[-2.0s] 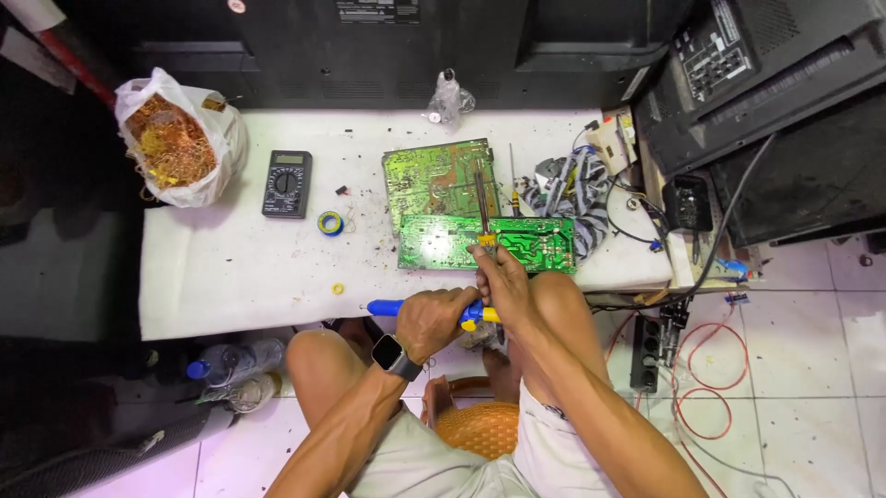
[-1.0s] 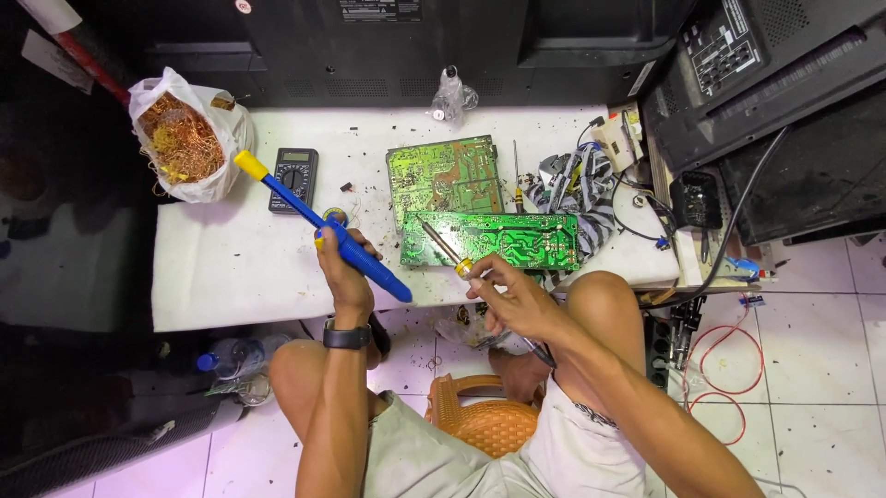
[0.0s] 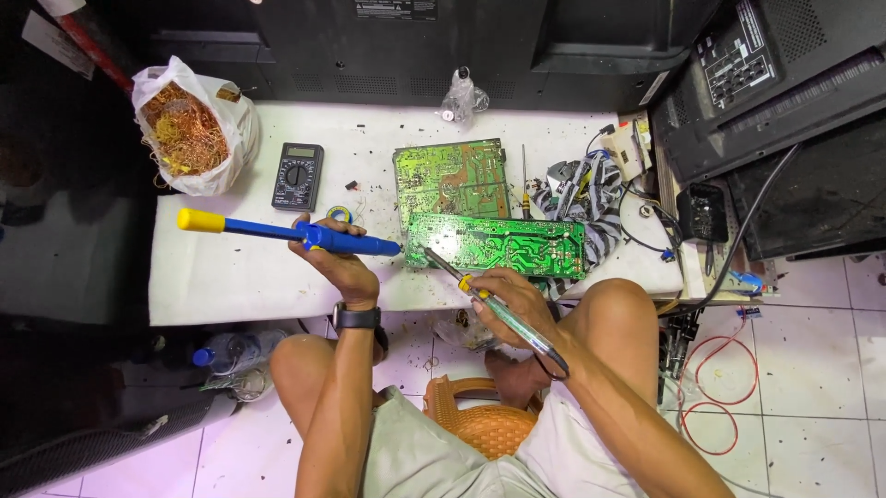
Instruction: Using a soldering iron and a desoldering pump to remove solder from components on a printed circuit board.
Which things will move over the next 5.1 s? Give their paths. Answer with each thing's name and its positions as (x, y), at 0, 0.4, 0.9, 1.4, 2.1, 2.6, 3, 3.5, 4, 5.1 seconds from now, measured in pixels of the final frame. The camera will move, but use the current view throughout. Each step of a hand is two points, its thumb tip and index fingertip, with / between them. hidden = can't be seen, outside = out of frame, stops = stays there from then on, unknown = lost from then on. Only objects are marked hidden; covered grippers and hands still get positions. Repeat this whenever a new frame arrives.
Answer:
blue and yellow desoldering pump: (296, 235) (320, 227) stops
left hand: (307, 255)/(307, 215) (335, 248)/(328, 210) (342, 248)/(332, 208) stops

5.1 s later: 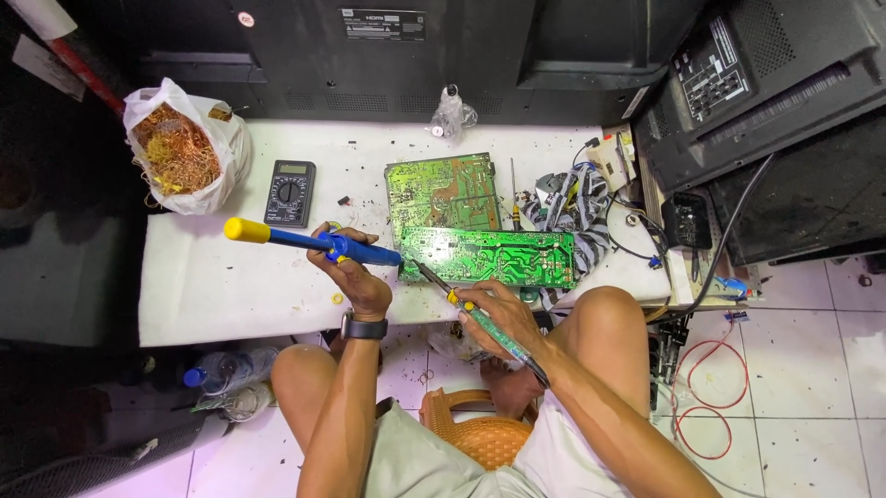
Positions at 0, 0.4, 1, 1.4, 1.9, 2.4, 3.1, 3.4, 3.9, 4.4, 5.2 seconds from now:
blue and yellow desoldering pump: (318, 245) (322, 247) (322, 247) (321, 245) (321, 245) (323, 245) (323, 245) (324, 246) (324, 245) (331, 242) (368, 252)
soldering iron: (468, 306) (469, 307) (469, 306) (470, 305) (469, 305) (471, 306) (471, 306) (471, 305) (469, 304) (472, 302) (483, 297)
left hand: (340, 266)/(325, 226) (344, 268)/(330, 228) (343, 268)/(329, 227) (345, 267)/(330, 227) (343, 269)/(331, 227) (346, 269)/(331, 227) (345, 268)/(331, 226) (345, 268)/(331, 227) (347, 268)/(333, 226) (352, 265)/(338, 224) (398, 267)/(380, 231)
right hand: (466, 315)/(461, 299) (467, 316)/(460, 298) (468, 316)/(461, 298) (467, 315)/(460, 297) (468, 315)/(461, 299) (469, 315)/(462, 297) (471, 314)/(462, 297) (469, 314)/(462, 297) (469, 315)/(461, 298) (472, 312)/(463, 294) (481, 302)/(473, 285)

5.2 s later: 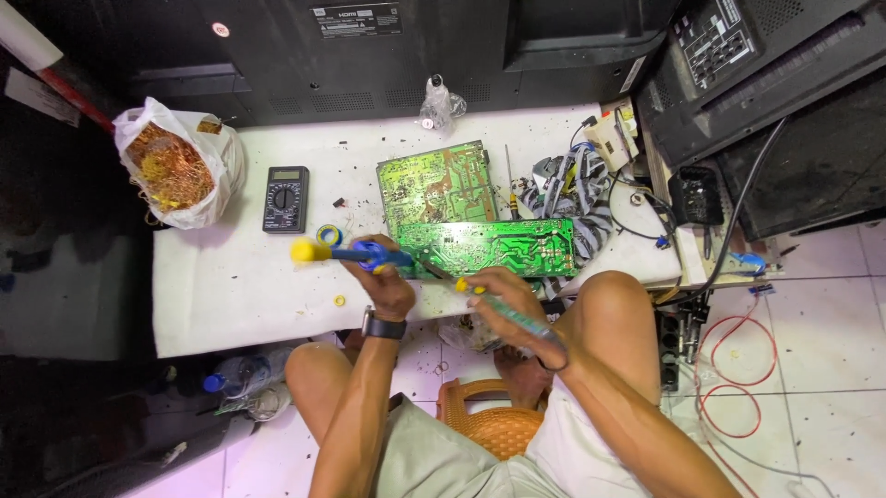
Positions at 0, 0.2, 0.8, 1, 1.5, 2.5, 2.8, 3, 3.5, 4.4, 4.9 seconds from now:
blue and yellow desoldering pump: (357, 256) (351, 263) (446, 321) (443, 316) (444, 316) (456, 308) (459, 303) (433, 292) (333, 252) (334, 247) (328, 264)
soldering iron: (479, 292) (506, 279) (532, 247) (531, 248) (508, 252) (498, 265) (548, 245) (536, 250) (490, 292) stops
blue solder wire spool: (328, 235) (328, 235) (328, 235) (328, 235) (328, 235) (328, 235) (328, 235) (328, 235) (328, 235) (328, 235) (346, 249)
left hand: (387, 270)/(369, 234) (387, 277)/(367, 239) (437, 327)/(441, 307) (430, 320)/(438, 305) (454, 319)/(460, 301) (488, 300)/(496, 292) (454, 307)/(460, 292) (439, 304)/(436, 284) (356, 262)/(333, 249) (345, 263)/(327, 246) (355, 262)/(347, 257)
right hand: (477, 297)/(468, 281) (502, 283)/(495, 264) (538, 246)/(525, 230) (535, 246)/(527, 230) (513, 251)/(499, 236) (498, 265)/(483, 250) (555, 245)/(542, 227) (538, 251)/(529, 231) (484, 300)/(477, 278) stops

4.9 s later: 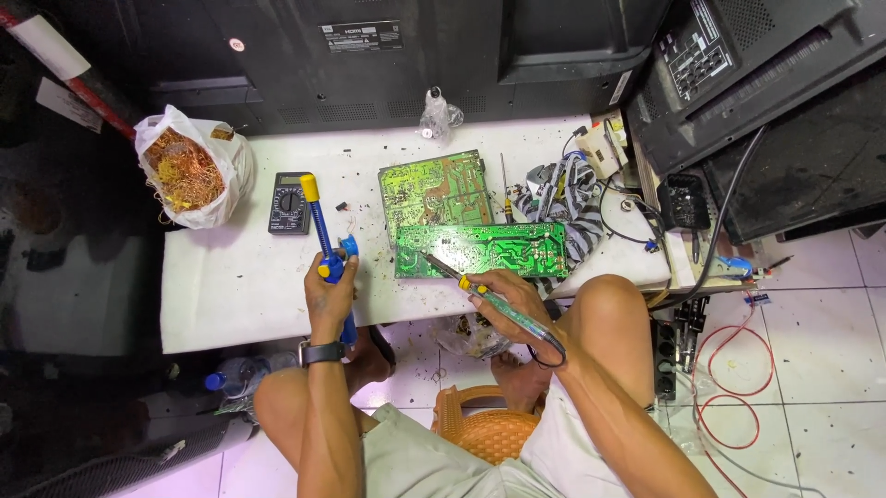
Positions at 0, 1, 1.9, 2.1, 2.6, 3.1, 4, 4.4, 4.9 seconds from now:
blue and yellow desoldering pump: (330, 260) (422, 270) (416, 264) (407, 262) (326, 251) (318, 258) (335, 258) (319, 260) (336, 263)
soldering iron: (482, 290) (479, 262) (491, 261) (481, 263) (471, 302) (464, 308) (461, 319) (460, 317) (474, 289)
blue solder wire spool: (347, 246) (457, 273) (468, 267) (459, 271) (359, 257) (340, 255) (350, 254) (328, 249) (338, 251)
left hand: (355, 258)/(348, 254) (454, 286)/(451, 274) (453, 277)/(447, 245) (445, 270)/(436, 243) (352, 249)/(342, 241) (344, 259)/(335, 251) (360, 264)/(344, 251) (345, 261)/(330, 249) (353, 268)/(343, 263)
right hand: (475, 299)/(469, 277) (463, 288)/(468, 252) (470, 285)/(481, 253) (465, 290)/(470, 259) (470, 308)/(459, 290) (464, 318)/(452, 299) (462, 329)/(449, 309) (462, 325)/(448, 306) (467, 296)/(458, 272)

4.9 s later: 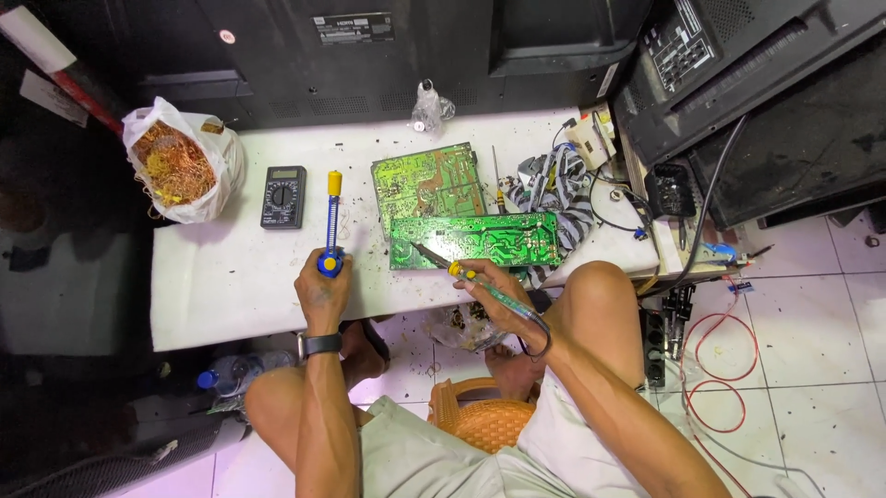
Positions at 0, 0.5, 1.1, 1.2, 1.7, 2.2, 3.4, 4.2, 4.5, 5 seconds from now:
blue and yellow desoldering pump: (331, 255) (389, 263) (388, 252) stops
soldering iron: (471, 275) (489, 249) (476, 284) (473, 285) (466, 288) (459, 298) (455, 306) (458, 303) (460, 300) (464, 294)
left hand: (348, 260)/(338, 255) (403, 283)/(392, 263) (408, 268)/(398, 255) stops
right hand: (464, 283)/(454, 260) (484, 255)/(479, 234) (468, 295)/(467, 269) (467, 295)/(464, 271) (466, 298)/(459, 277) (456, 304)/(452, 291) (450, 312)/(447, 296) (453, 310)/(450, 294) (454, 309)/(453, 291) (461, 302)/(458, 284)

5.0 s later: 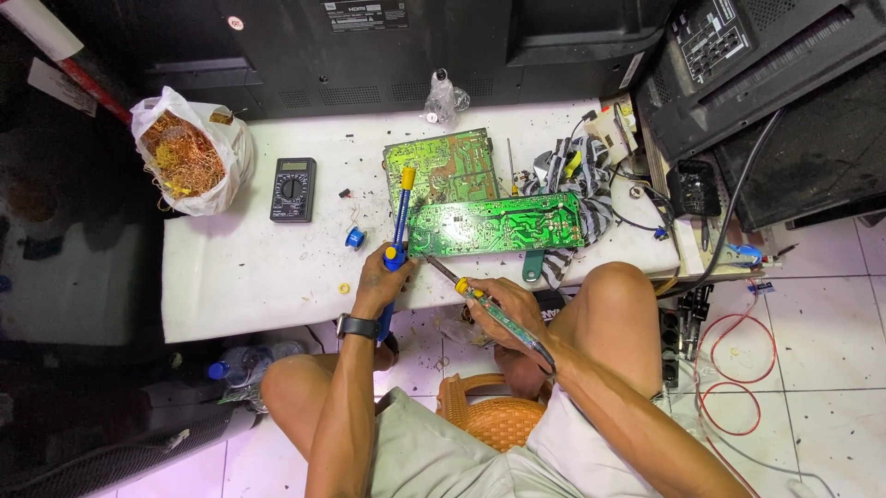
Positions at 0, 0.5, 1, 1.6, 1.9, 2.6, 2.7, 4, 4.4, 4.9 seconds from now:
blue and yellow desoldering pump: (396, 250) (396, 251) (396, 251) (366, 265) (296, 293) (339, 258) (333, 258) (301, 246) (301, 237) (322, 228)
soldering iron: (476, 295) (479, 289) (488, 273) stops
left hand: (415, 263)/(407, 250) (417, 263)/(409, 252) (416, 264)/(410, 254) (385, 275)/(374, 264) (315, 291)/(318, 287) (363, 254)/(362, 257) (356, 256)/(355, 260) (313, 245)/(315, 225) (319, 243)/(309, 218) (348, 236)/(329, 211)
right hand: (473, 303)/(470, 284) (476, 298)/(471, 280) (480, 281)/(477, 264) stops

